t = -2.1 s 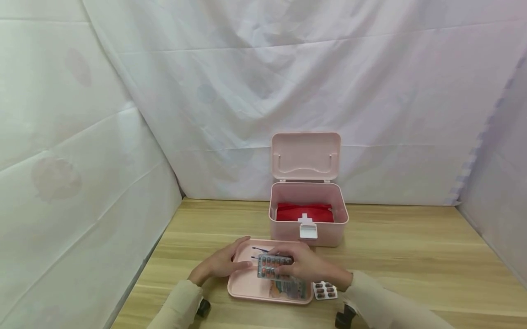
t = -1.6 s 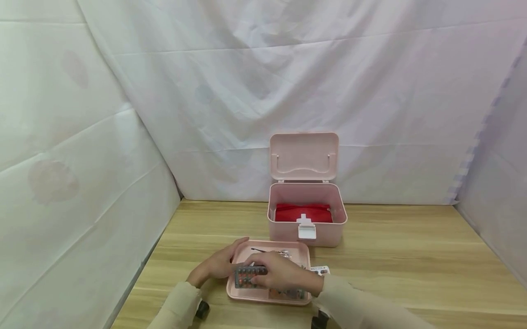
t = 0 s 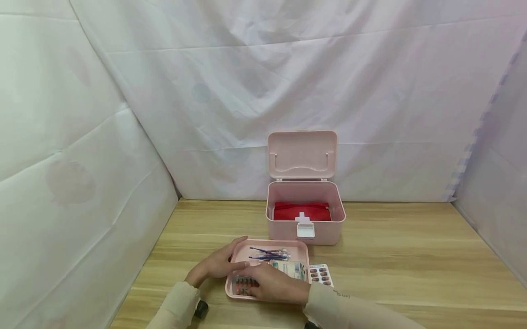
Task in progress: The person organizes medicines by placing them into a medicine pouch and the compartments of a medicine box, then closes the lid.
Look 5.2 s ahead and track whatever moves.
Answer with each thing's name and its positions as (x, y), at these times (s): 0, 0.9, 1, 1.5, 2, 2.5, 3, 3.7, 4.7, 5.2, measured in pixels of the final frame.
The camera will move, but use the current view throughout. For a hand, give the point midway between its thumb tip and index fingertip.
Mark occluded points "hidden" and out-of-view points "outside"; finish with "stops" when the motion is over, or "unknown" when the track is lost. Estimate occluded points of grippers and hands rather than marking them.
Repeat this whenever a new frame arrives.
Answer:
capsule blister pack: (320, 276) (320, 276) (320, 276) (320, 276) (320, 276) (320, 276) (320, 276) (328, 285) (331, 284) (339, 276)
right hand: (238, 287) (241, 283) (242, 283) (246, 281) (266, 265) (301, 260) (315, 265) (315, 275) (323, 271) (328, 263)

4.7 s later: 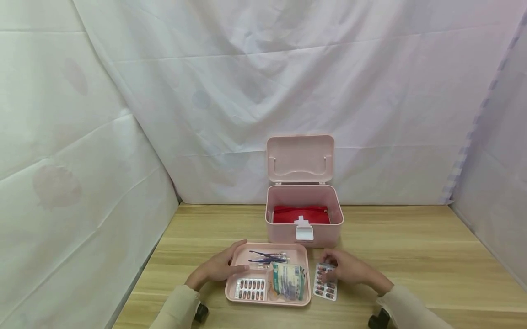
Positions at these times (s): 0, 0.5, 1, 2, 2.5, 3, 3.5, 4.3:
capsule blister pack: (326, 281) (333, 274) (328, 277) (278, 279) (256, 276) (250, 278) (248, 285) (247, 288)
right hand: (322, 273) (326, 265) (323, 270) (271, 275) (252, 273) (247, 276) (244, 283) (243, 287)

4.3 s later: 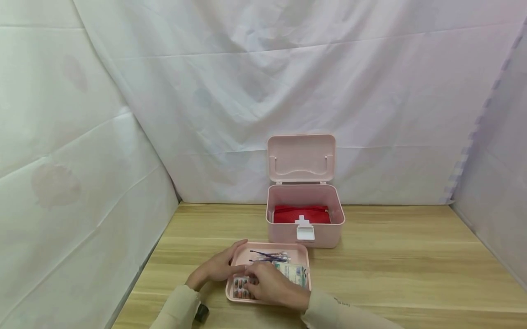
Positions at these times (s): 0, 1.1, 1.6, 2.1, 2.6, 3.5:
left hand: (247, 255) (247, 254) (246, 254) (240, 257) (241, 259) (232, 249)
right hand: (244, 287) (290, 267) (302, 260) (300, 261) (301, 263) (313, 266)

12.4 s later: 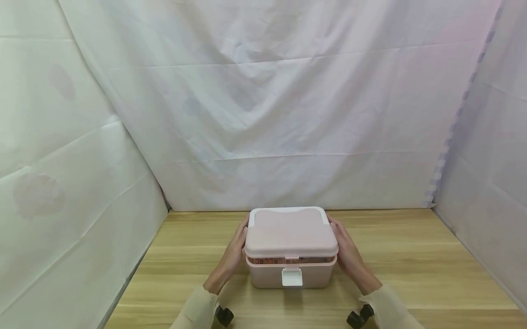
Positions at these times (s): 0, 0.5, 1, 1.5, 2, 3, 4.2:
left hand: (247, 222) (248, 223) (256, 217) (280, 228) stops
right hand: (330, 221) (331, 224) (321, 229) (282, 272) stops

